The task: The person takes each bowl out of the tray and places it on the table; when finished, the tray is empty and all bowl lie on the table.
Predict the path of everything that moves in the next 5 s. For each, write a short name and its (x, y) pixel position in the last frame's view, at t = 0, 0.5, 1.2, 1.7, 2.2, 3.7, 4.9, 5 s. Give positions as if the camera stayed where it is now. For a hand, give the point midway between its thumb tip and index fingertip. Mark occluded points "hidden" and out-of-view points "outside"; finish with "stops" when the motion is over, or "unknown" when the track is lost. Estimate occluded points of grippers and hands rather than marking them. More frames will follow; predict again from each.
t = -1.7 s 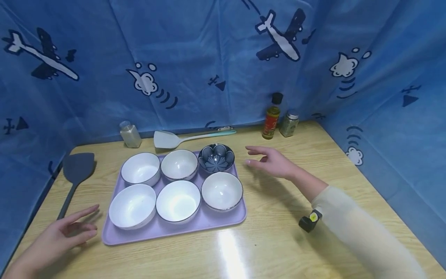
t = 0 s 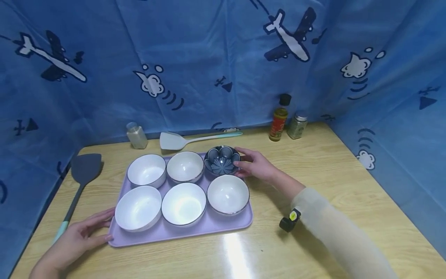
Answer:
dark blue flower-patterned bowl: (222, 161) (223, 161) (233, 154) (249, 149) (251, 147) (249, 150) stops
right hand: (234, 155) (236, 156) (246, 148) (261, 144) (263, 143) (263, 142) (239, 162) (238, 165)

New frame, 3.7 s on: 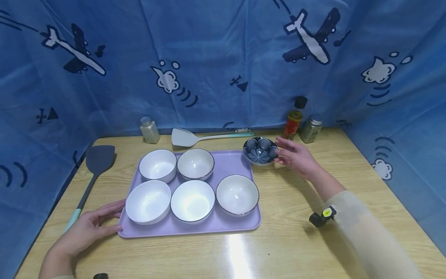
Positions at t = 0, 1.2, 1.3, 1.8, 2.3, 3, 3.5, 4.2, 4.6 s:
cream bowl with dark rim: (237, 195) (237, 195) (237, 195) (237, 195) (238, 196) (241, 195) (257, 183) (288, 170) (297, 164)
right hand: (275, 144) (249, 163) (248, 166) (247, 177) (245, 180) (248, 180) (263, 172) (294, 161) (302, 156)

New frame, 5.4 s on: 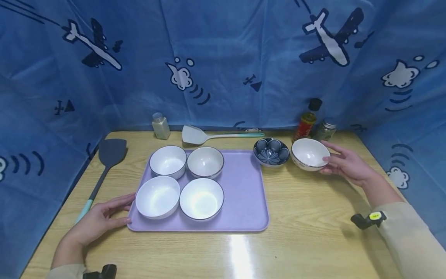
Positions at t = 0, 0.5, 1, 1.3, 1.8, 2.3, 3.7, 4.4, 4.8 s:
right hand: (317, 151) (315, 149) (315, 147) (313, 147) (315, 146) (318, 141) (242, 159) (222, 157) (219, 156)

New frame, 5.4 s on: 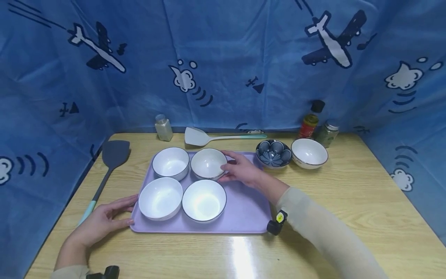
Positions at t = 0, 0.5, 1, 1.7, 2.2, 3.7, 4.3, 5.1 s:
cream bowl with dark rim: (209, 165) (219, 164) (243, 165) (272, 179) (283, 183) (284, 187) stops
right hand: (221, 158) (231, 157) (254, 158) (282, 170) (290, 175) (292, 176) (297, 166) (253, 172)

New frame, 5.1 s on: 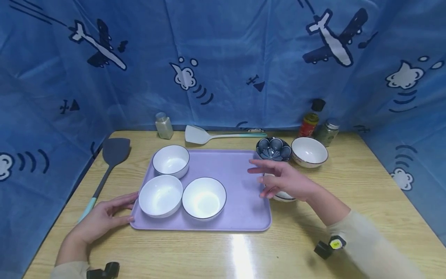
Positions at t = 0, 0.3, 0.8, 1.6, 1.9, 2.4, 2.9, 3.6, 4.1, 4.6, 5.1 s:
white bowl with dark rim: (204, 198) (204, 198) (204, 198) (207, 199) (215, 196) (244, 187) (283, 177) (323, 171) (331, 172) (330, 175) (326, 180)
right hand: (253, 170) (233, 177) (217, 184) (218, 185) (227, 181) (254, 174) (292, 166) (330, 163) (338, 164) (337, 168) (332, 171)

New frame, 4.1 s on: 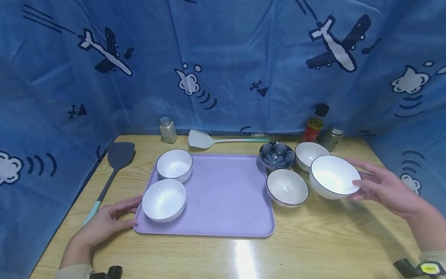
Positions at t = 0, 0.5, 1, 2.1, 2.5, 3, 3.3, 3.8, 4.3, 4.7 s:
white bowl with dark rim: (335, 177) (334, 181) (330, 186) (329, 191) stops
right hand: (342, 169) (341, 173) (337, 177) (336, 181) (337, 178) (337, 172) (326, 169) (295, 168) (254, 170) (225, 172)

